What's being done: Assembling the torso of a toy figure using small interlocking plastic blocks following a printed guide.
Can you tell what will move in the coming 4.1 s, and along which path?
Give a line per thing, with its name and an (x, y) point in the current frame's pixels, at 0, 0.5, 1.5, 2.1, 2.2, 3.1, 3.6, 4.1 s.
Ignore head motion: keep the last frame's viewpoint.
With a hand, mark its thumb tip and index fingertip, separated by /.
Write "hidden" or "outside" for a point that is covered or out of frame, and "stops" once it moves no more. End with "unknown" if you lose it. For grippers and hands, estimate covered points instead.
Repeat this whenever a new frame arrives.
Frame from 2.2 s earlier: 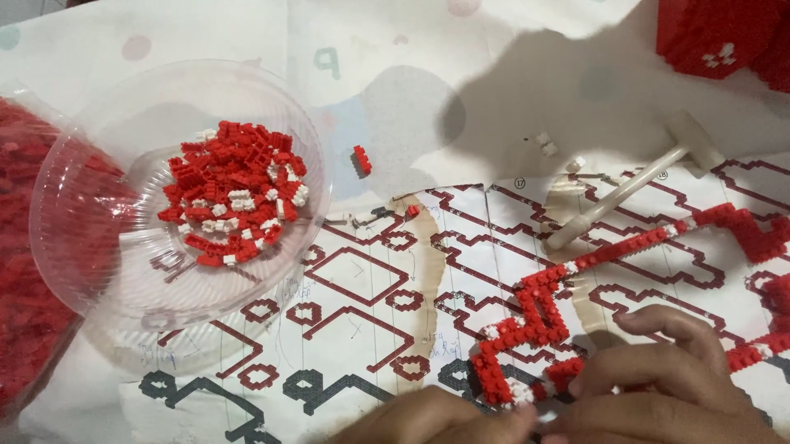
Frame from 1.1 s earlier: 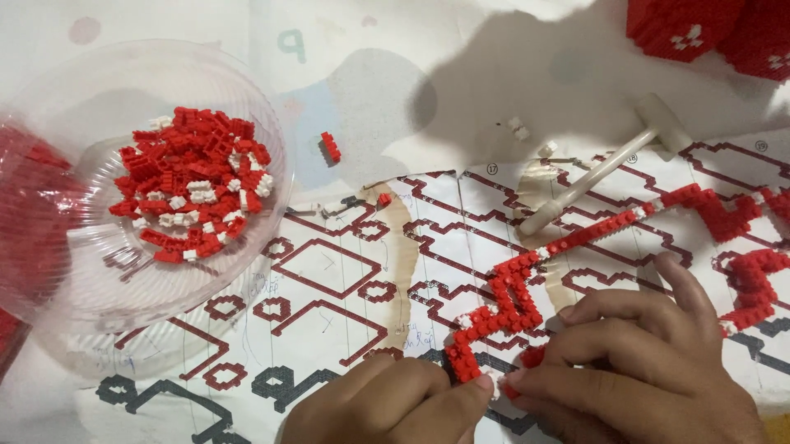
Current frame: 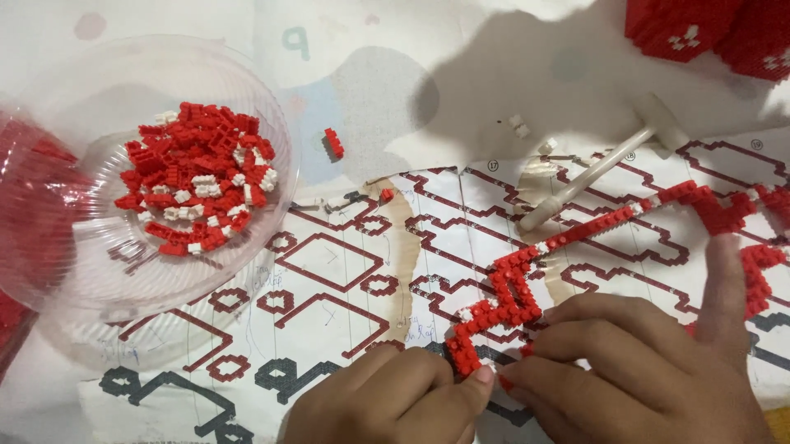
tiny red block: (386, 194) (386, 194) hidden hidden hidden hidden hidden (529, 394)
left hand: (466, 367)/(483, 383) (475, 368)/(476, 395) (341, 285)/(392, 176) (326, 258)/(363, 260) (347, 280)/(372, 278) (551, 421)/(563, 399) outside (479, 413)/(480, 387)
right hand: (525, 370)/(516, 386) (553, 375)/(515, 382) (616, 325)/(601, 306) (607, 320)/(601, 320) (604, 323)/(599, 319) (537, 423)/(530, 417) (526, 437)/(503, 432) (533, 388)/(530, 381)

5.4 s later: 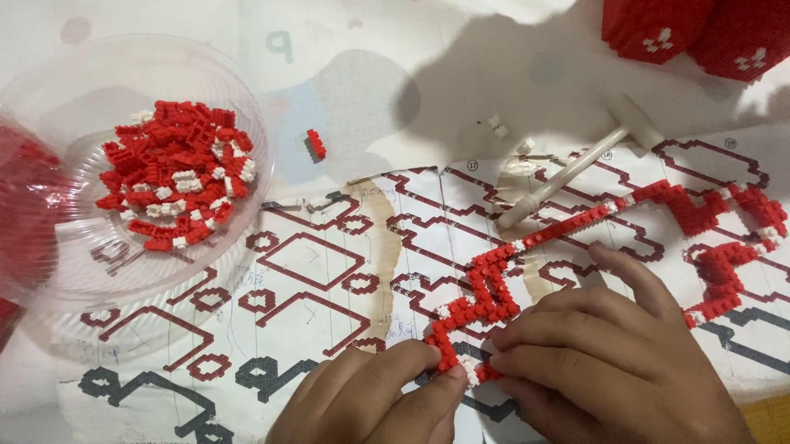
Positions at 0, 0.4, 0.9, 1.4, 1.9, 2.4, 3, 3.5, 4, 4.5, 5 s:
left hand: (433, 382)/(461, 371) (435, 381)/(462, 370) (435, 373)/(459, 378) (465, 373)/(484, 365) (450, 380)/(468, 356) (452, 375)/(470, 358) (452, 375)/(471, 360) (446, 382)/(471, 361) (460, 379)/(462, 343) (456, 373)/(468, 355) (456, 385)/(474, 387)
right hand: (491, 371)/(499, 363) (495, 368)/(508, 370) (508, 357)/(517, 379) (583, 372)/(550, 362) (544, 376)/(527, 397) (540, 370)/(514, 391) (511, 359)/(527, 414) (521, 365)/(521, 401) (564, 339)/(511, 363) (565, 346)/(509, 361) (510, 372)/(501, 354)

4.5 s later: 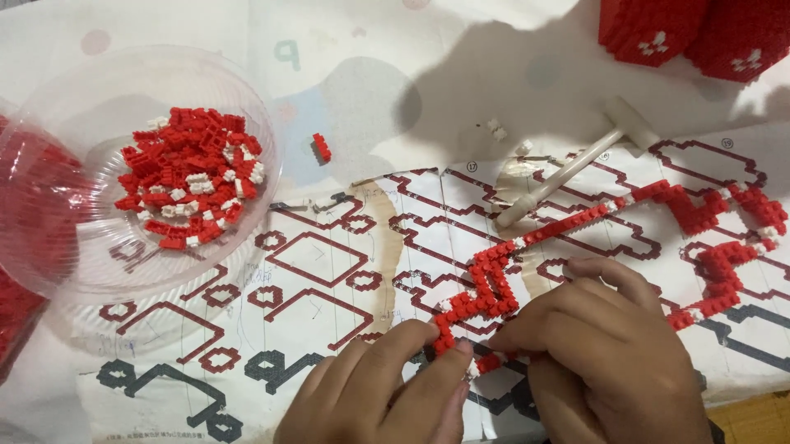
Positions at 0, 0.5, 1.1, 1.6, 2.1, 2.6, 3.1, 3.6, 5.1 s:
red and white block torso frame: (585, 216) (585, 216) (585, 216) (589, 221) (606, 241) (603, 237) stops
left hand: (452, 366)/(464, 349) (451, 377)/(469, 378) (448, 376)/(477, 371) (449, 385)/(466, 350) (468, 399)/(473, 373) (460, 400)/(475, 379) (453, 417)/(415, 319) (436, 392)/(417, 308) (444, 380)/(413, 312)
right hand: (558, 340)/(504, 355) (505, 366)/(497, 348) (497, 365)/(492, 358) (517, 359)/(498, 348) (543, 378)/(525, 375) (519, 393)/(500, 383) (479, 397)/(479, 396) (463, 387)/(467, 386) (470, 381)/(475, 390)

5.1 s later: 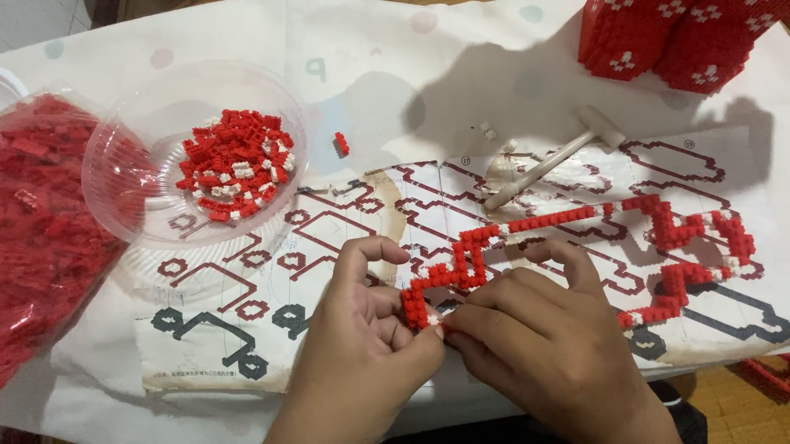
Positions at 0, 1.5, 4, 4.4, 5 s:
left hand: (433, 323)/(410, 271) (402, 219)/(403, 225) (441, 317)/(446, 311) (450, 324)/(452, 314) (447, 321)/(451, 307)
right hand: (453, 318)/(455, 323) (480, 282)/(490, 281) (492, 351)/(481, 324) (493, 321)/(487, 312) (489, 326)/(481, 319)

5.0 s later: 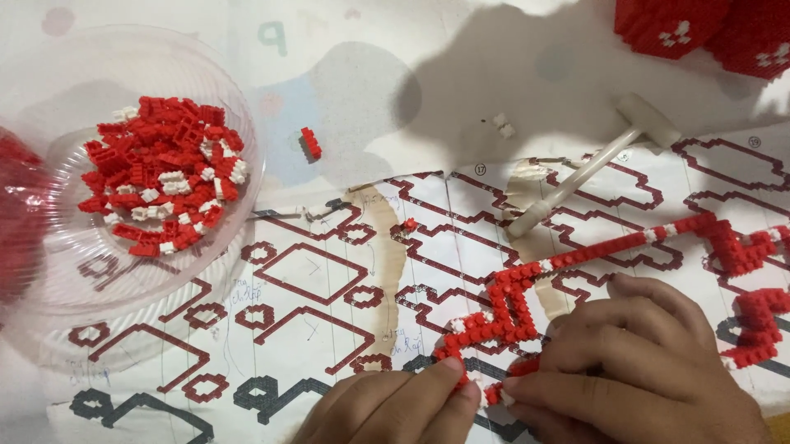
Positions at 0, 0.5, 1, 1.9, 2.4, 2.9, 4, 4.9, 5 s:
left hand: (470, 400)/(476, 385) (468, 403)/(473, 384) (473, 408)/(480, 387) (478, 384)/(461, 370) (427, 427)/(421, 379) (82, 196)/(103, 188) outside (474, 369)/(484, 372) (471, 361)/(468, 361)
right hand: (519, 393)/(511, 388) (516, 388)/(508, 388) (508, 391)/(507, 394) (517, 380)/(525, 423) (532, 381)/(502, 400) (522, 371)/(497, 368) outside (529, 377)/(531, 377) (526, 378)/(524, 374)

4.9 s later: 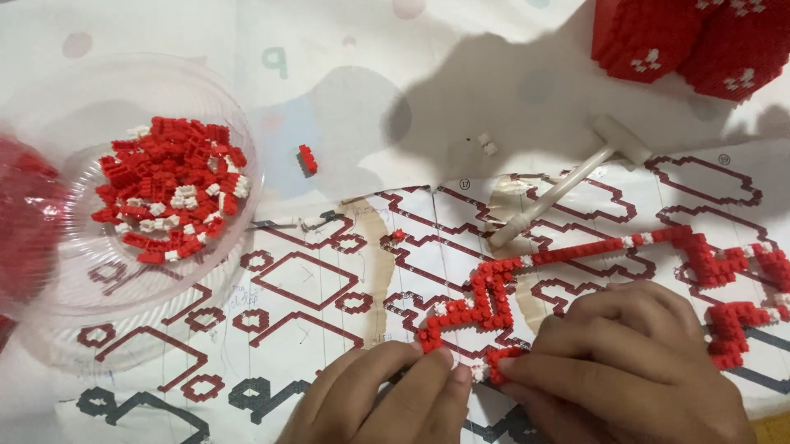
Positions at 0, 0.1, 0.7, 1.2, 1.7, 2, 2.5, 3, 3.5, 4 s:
small red block: (496, 368) (494, 366) (487, 371) hidden hidden hidden hidden hidden (471, 373) (471, 373)
left hand: (455, 367)/(463, 369) (453, 360)/(450, 360) (456, 369)/(467, 367) (473, 363)/(444, 358) (485, 368)/(467, 363) (475, 368)/(445, 356) (475, 372)/(460, 368) (492, 366)/(449, 364) outside/(355, 397) (240, 165)/(272, 185)
right hand: (507, 375)/(509, 376) (504, 377)/(503, 374) (508, 374)/(501, 375) (502, 362)/(497, 369) (506, 357)/(500, 393) (488, 371)/(499, 402) (521, 379)/(508, 407) (607, 356)/(556, 337) (567, 334)/(535, 316) (566, 347)/(539, 318)

